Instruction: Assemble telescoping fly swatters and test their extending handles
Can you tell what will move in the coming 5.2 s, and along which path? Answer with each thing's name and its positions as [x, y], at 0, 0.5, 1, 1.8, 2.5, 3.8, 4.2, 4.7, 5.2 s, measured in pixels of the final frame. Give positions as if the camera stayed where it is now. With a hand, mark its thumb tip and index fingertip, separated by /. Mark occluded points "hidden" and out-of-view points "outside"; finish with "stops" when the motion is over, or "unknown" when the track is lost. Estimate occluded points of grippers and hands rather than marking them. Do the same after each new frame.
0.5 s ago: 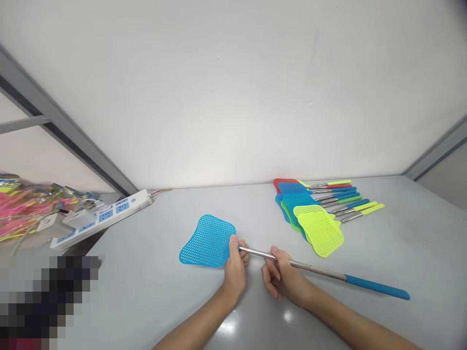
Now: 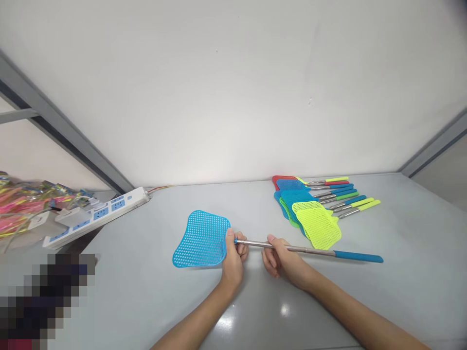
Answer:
blue telescoping fly swatter: [254, 244] [255, 236] [243, 229] [245, 226] [236, 229] [232, 239] [229, 240] [233, 229] [236, 227]
right hand: [267, 235]/[277, 264] [276, 224]/[288, 245] [293, 211]/[307, 229] [289, 213]/[301, 232] [307, 206]/[310, 223] [296, 218]/[298, 240] [292, 221]/[294, 243] [285, 218]/[288, 244] [292, 214]/[281, 215]

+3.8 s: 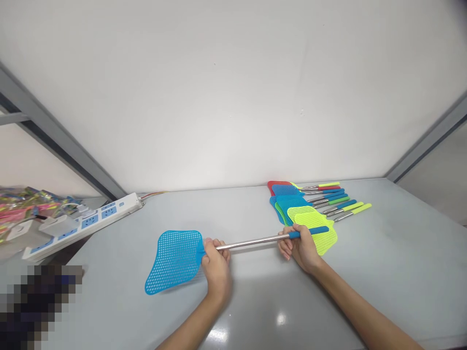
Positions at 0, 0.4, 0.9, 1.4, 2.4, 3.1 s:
blue telescoping fly swatter: [230, 246] [227, 247] [231, 235] [234, 233] [236, 280] [237, 285]
left hand: [212, 236]/[214, 251] [210, 237]/[212, 254] [212, 225]/[216, 243] [217, 224]/[219, 241] [263, 274]/[258, 288] [261, 298]/[260, 301]
right hand: [292, 224]/[296, 245] [289, 226]/[291, 248] [282, 223]/[285, 249] [289, 219]/[278, 220] [279, 277]/[289, 292] [272, 295]/[279, 311]

